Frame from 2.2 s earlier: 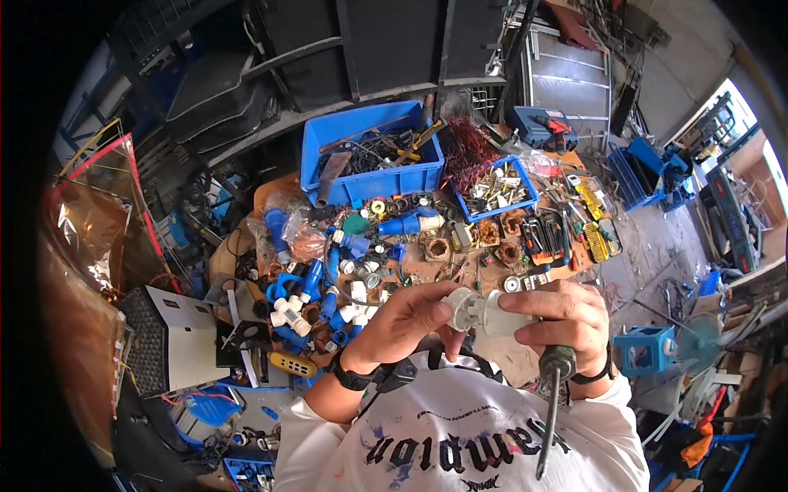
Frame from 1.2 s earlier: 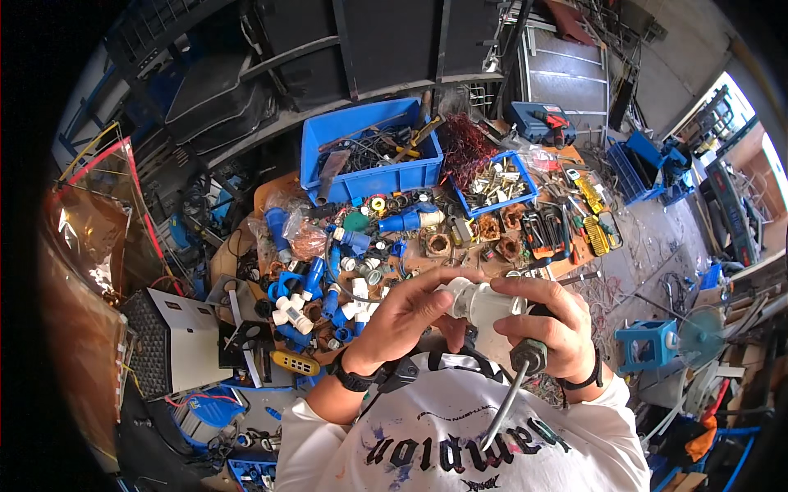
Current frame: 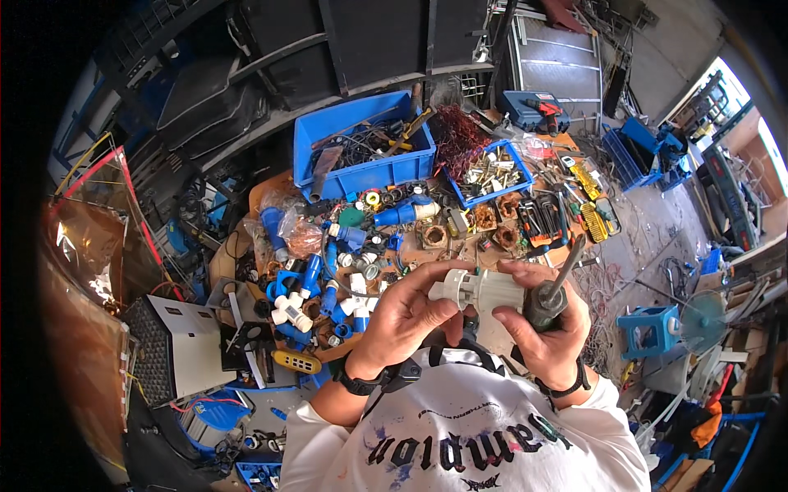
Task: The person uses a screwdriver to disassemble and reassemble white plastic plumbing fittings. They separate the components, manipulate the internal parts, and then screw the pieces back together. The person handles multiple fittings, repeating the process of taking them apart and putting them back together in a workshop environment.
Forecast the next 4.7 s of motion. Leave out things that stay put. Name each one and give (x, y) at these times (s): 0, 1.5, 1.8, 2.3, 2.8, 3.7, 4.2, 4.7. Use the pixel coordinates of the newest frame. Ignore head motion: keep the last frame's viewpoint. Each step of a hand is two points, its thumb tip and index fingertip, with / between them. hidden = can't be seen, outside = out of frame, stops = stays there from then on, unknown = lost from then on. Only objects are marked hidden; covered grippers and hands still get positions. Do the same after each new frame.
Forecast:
green-handled screwdriver: (550, 293) (540, 302) (530, 300) (534, 279) (533, 279) (538, 322) (548, 306) (543, 295)
left hand: (452, 305)/(465, 268) (454, 318)/(455, 272) (453, 314)/(448, 261) (455, 311)/(451, 276) (459, 310)/(452, 269) (461, 325)/(461, 282) (457, 322)/(454, 280) (455, 322)/(452, 286)
right hand: (496, 315)/(519, 278) (487, 322)/(509, 287) (482, 318)/(502, 284) (484, 309)/(503, 278) (488, 310)/(505, 276) (492, 325)/(512, 300) (493, 327)/(515, 299) (492, 324)/(510, 294)

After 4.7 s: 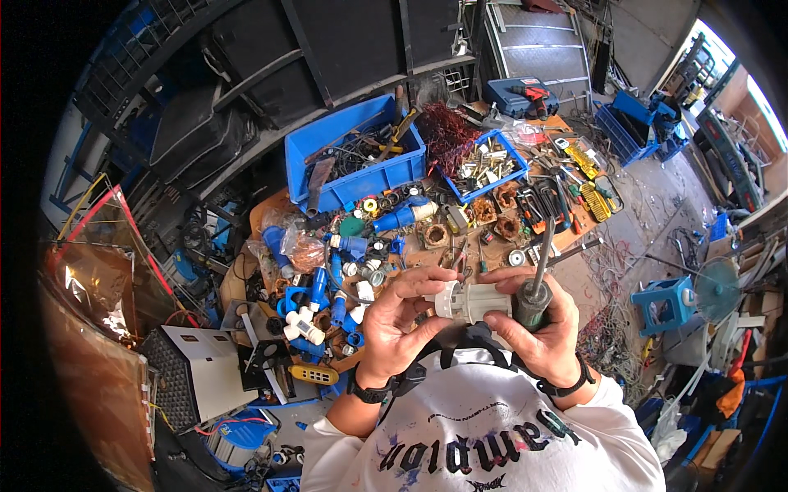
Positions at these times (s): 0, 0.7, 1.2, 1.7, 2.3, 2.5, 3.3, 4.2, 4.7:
green-handled screwdriver: (537, 287) (550, 278) (552, 266) (568, 286) (637, 237) (659, 239) (690, 249) (698, 270) (693, 272)
white plastic fitting body: (485, 303) (492, 299) (492, 295) (502, 290) (580, 246) (603, 241) (652, 249) (657, 242) (652, 240)
round white fitting cap: (443, 299) (448, 295) (449, 292) (455, 289) (546, 255) (568, 247) (631, 259) (639, 243) (635, 239)
left hand: (452, 322)/(443, 287) (453, 318)/(447, 274) (453, 314)/(444, 273) (426, 275)/(463, 269) (527, 238)/(546, 234) (551, 226)/(569, 230) (630, 256)/(625, 235) (637, 238)/(633, 222) (632, 234)/(628, 220)
right hand: (488, 321)/(502, 289) (497, 315)/(510, 282) (503, 307)/(513, 276) (510, 310)/(521, 283) (590, 267)/(602, 239) (611, 258)/(626, 236) (648, 266)/(661, 245) (652, 257)/(673, 254) (654, 259)/(670, 253)

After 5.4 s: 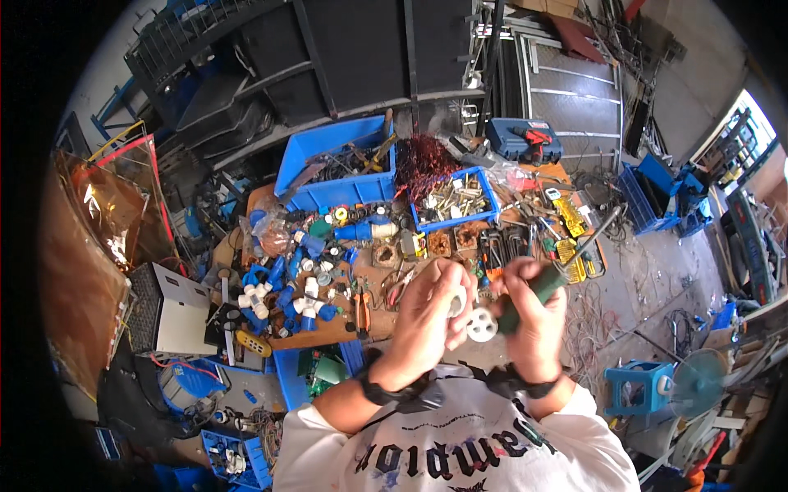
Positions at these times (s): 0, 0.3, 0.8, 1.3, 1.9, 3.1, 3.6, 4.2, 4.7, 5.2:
green-handled screwdriver: (558, 271) (507, 227) (502, 276) (523, 347) (574, 417) (574, 426) hidden hidden (597, 431) (660, 369)
white plastic fitting body: (481, 325) (412, 269) (412, 269) (412, 269) (412, 269) (412, 269) (412, 269) (425, 318) (483, 355) (522, 361)
round white fitting cap: (456, 301) (370, 240) (357, 298) (387, 298) (436, 341) (439, 341) hidden hidden hidden hidden
left hand: (448, 265)/(465, 287) (356, 218)/(370, 227) (359, 285)/(357, 281) (391, 295)/(396, 294) (444, 339)/(445, 343) (445, 339)/(443, 340) (419, 321)/(413, 317) (421, 320)/(418, 313) (480, 357)/(477, 358) (516, 365)/(514, 363)
right hand: (512, 279)/(524, 272) (474, 226)/(482, 225) (482, 278)/(486, 275) (504, 341)/(509, 341) (561, 408)/(564, 409) (565, 422)/(565, 424) unknown

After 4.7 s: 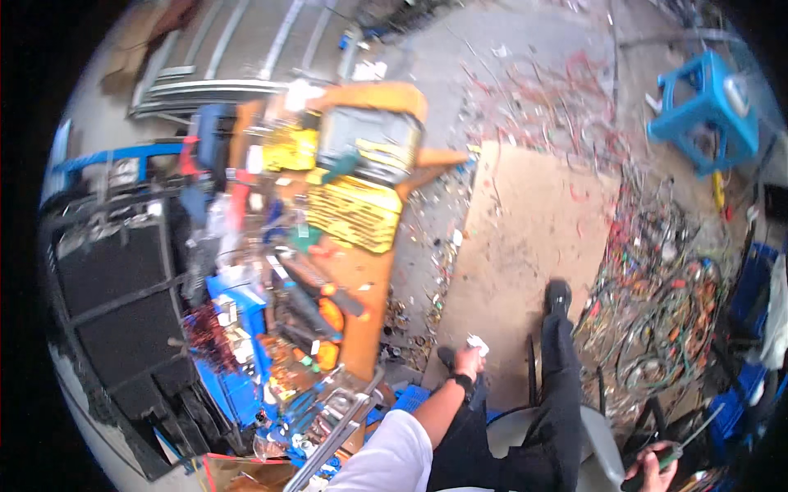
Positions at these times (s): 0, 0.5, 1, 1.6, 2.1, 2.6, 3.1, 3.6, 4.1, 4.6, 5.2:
green-handled screwdriver: (674, 451) hidden outside outside outside outside outside outside outside outside outside
white plastic fitting body: (478, 346) outside outside outside outside outside (303, 473) (313, 484) stops
blue and white plug with cable: (280, 431) (280, 431) (280, 431) (280, 431) (280, 431) (280, 431) (280, 431) (280, 431) (280, 431) (285, 429) (266, 440)
left hand: (480, 346)/(480, 346) (425, 474)/(433, 459) outside/(348, 490) outside outside (318, 477)/(321, 474) (311, 460)/(316, 454) (321, 462)/(322, 458) (352, 450)/(350, 446) (328, 448)/(325, 449) (289, 452)/(288, 447)

